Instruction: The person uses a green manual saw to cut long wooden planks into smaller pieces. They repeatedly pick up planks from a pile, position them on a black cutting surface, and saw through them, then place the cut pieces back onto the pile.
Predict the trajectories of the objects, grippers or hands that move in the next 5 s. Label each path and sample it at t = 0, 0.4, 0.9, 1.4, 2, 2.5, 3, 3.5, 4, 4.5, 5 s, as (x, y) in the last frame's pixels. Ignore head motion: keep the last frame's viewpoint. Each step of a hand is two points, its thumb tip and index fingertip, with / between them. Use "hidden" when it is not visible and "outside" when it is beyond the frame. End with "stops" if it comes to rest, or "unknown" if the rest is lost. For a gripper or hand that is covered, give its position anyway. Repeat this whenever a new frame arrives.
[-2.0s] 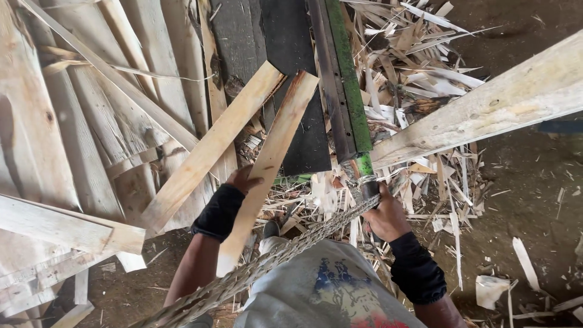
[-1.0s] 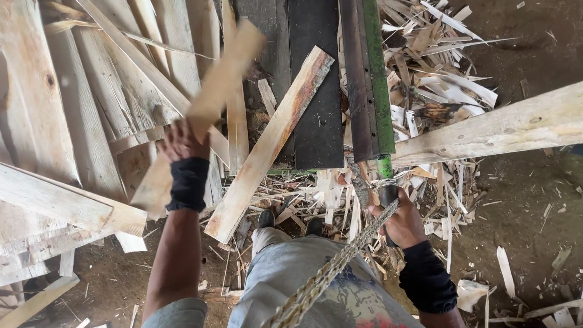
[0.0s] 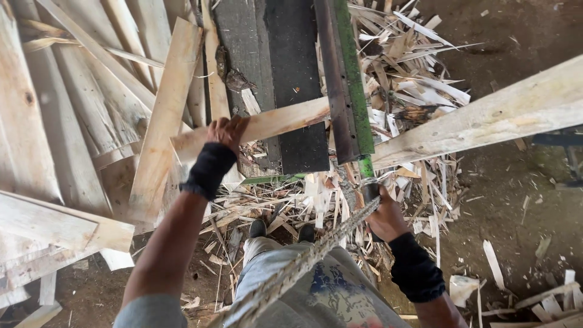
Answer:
green lever cutter blade with handle: (344, 84) (360, 78) (332, 87) (337, 76) (337, 73) (342, 84) (366, 78) (345, 89) (343, 75) (338, 74) (336, 68)
short wooden plank with dark bark edge: (260, 126) (266, 117) (243, 133) (47, 161) (58, 152) stops
short pale wooden plank: (166, 118) (166, 118) (166, 118) (166, 118) (208, 117) (262, 136) (275, 133) (254, 133) (118, 146) (39, 169) (39, 169)
long narrow wood strip with dark knot: (216, 77) (216, 77) (216, 77) (216, 77) (216, 77) (216, 77) (216, 77) (216, 77) (216, 77) (216, 77) (213, 62)
left hand: (233, 138)/(246, 117) (235, 134)/(252, 108) (229, 147)/(238, 118) (157, 163)/(115, 141) (172, 164)/(171, 149) (217, 138)/(226, 131) (232, 132)/(239, 126) (222, 150)/(224, 148) (115, 186)/(124, 181) (225, 172)/(199, 161) (228, 160)/(216, 149)
right hand: (365, 207)/(369, 189) (384, 205)/(392, 193) (346, 208)/(352, 199) (351, 211)/(359, 199) (351, 212)/(360, 198) (364, 208)/(365, 202) (388, 203)/(394, 192) (356, 211)/(369, 201) (363, 208)/(376, 201) (362, 216)/(364, 203) (357, 218)/(365, 203)

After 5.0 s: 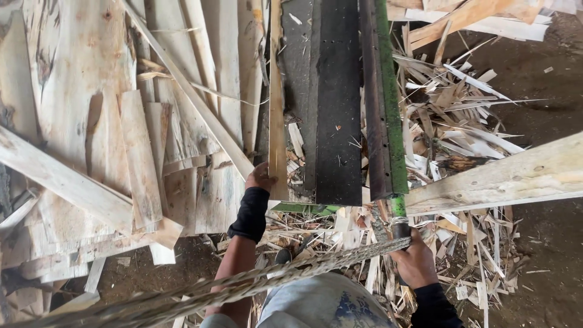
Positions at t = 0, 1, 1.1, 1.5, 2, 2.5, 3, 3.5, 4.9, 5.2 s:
green lever cutter blade with handle: (383, 108) (386, 103) (385, 103) (388, 102) (383, 109) (380, 112) (369, 121) (362, 119) (367, 133) (373, 133)
long narrow wood strip with dark knot: (276, 96) (337, 119) (342, 117) (344, 120) (347, 125) (345, 133) (347, 139) (346, 135) stops
left hand: (275, 178)/(266, 167) (341, 242)/(327, 222) (343, 243)/(329, 221) (343, 236)/(336, 218) (344, 236)/(339, 214) (342, 238)/(337, 217) (343, 233)/(337, 213) (347, 232)/(340, 212) (346, 193)/(337, 173) (346, 194)/(340, 185)
right hand: (391, 248)/(401, 235) (391, 249)/(389, 239) (391, 249)/(392, 237) (401, 247)/(400, 239) (396, 240)/(391, 229) (389, 233)/(391, 223) (374, 233)/(378, 224) (371, 234)/(379, 222) (377, 242)/(388, 220) (380, 246)/(387, 226)

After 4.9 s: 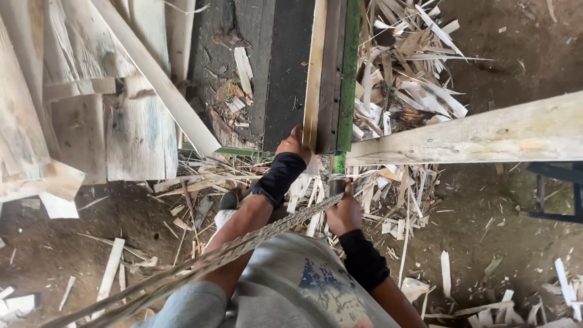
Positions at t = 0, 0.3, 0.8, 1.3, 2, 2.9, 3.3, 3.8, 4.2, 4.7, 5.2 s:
green lever cutter blade with handle: (340, 77) (347, 79) (349, 42) stops
long narrow wood strip with dark knot: (314, 73) (318, 74) (300, 89) (285, 62) (225, 31) (141, 75) (153, 89) (192, 104) (38, 119) outside outside
thin wood sliver: hidden hidden hidden hidden hidden hidden (177, 61) (232, 112) (189, 124) hidden hidden
left hand: (306, 149)/(298, 125) (306, 150)/(301, 139) (286, 193)/(284, 190) (272, 191)/(274, 188) (197, 129)/(195, 119) (123, 232)/(132, 229) (123, 249)/(134, 246) (145, 251)/(152, 246) (84, 252)/(97, 246) outside/(11, 270) outside
right hand: (332, 205)/(347, 183) (334, 211)/(345, 190) (313, 187)/(307, 184) (302, 206)/(301, 202) (157, 262)/(157, 259) (139, 159)/(138, 159) (157, 144)/(155, 144) (177, 188)/(178, 188) (190, 233)/(191, 234) (101, 309)/(100, 273) (117, 264)/(121, 248)

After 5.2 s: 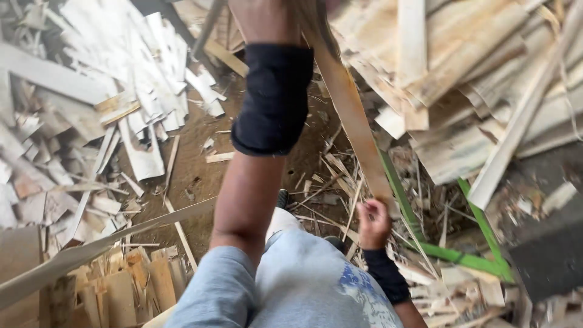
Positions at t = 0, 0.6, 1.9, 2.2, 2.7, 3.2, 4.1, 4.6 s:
long narrow wood strip with dark knot: (346, 100) (187, 81) hidden hidden hidden hidden hidden hidden
long tapered pale wood strip: (524, 114) (524, 114) (524, 114) (525, 84) (521, 82) (549, 155) (491, 237) (501, 183)
left hand: outside (145, 37)/(134, 44) (345, 157)/(348, 151) (350, 160)/(353, 156) (351, 161)/(353, 157) (409, 181)/(409, 174) (377, 175)/(385, 170) (483, 113)/(485, 118)
right hand: (359, 208)/(367, 202) (253, 162)/(260, 147) (381, 189)/(394, 183) (433, 193)/(466, 190) (448, 201)/(460, 195) (357, 192)/(363, 186) outside outside

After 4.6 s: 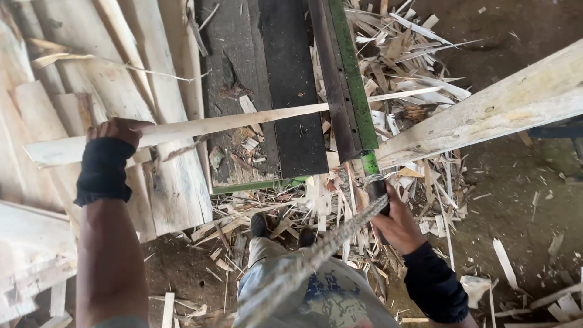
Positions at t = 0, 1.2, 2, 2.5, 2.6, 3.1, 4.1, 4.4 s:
green lever cutter blade with handle: (344, 80) (343, 78) (343, 73) (332, 84) (335, 85) (331, 90) (328, 101) (333, 99)
long tapered pale wood strip: (228, 122) (287, 112) (305, 87) (308, 81) (310, 83) (308, 89) stops
left hand: (138, 132)/(148, 126) (282, 173)/(268, 163) (310, 167)/(306, 147) (312, 153)/(309, 134) (311, 154)/(309, 134) (310, 151)/(308, 133) (310, 141)/(308, 128) (310, 142)/(305, 129)
right hand: (371, 211)/(373, 185) (366, 216)/(370, 195) (362, 216)/(368, 186) (355, 219)/(369, 187) (353, 219)/(368, 187) (349, 213)/(358, 189) (350, 212)/(362, 183) (350, 211)/(357, 187)

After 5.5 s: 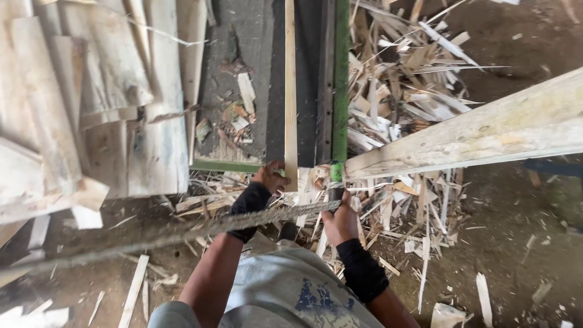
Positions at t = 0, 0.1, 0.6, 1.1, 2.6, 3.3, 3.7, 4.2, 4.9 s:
green lever cutter blade with handle: (334, 84) (336, 78) outside outside outside hidden hidden hidden hidden
short wooden plank with dark bark edge: (70, 87) (70, 87) (70, 87) (70, 87) (70, 87) (46, 126) (30, 151) outside outside
short pale wooden plank: (47, 105) (47, 105) (47, 105) (47, 105) (28, 88) outside outside outside outside
long tapered pale wood strip: (291, 96) (278, 94) (209, 83) outside hidden hidden hidden hidden hidden
left hand: (289, 181)/(286, 171) (280, 191)/(278, 181) (241, 230)/(239, 219) outside (92, 183)/(102, 185) (60, 182)/(83, 175) (64, 193)/(68, 189) outside outside
right hand: (325, 211)/(340, 192) (328, 204)/(340, 190) (246, 249)/(244, 242) (198, 286)/(204, 283) (103, 151)/(133, 126) (54, 197)/(85, 166) (94, 204)/(99, 191) (36, 217)/(34, 214) outside

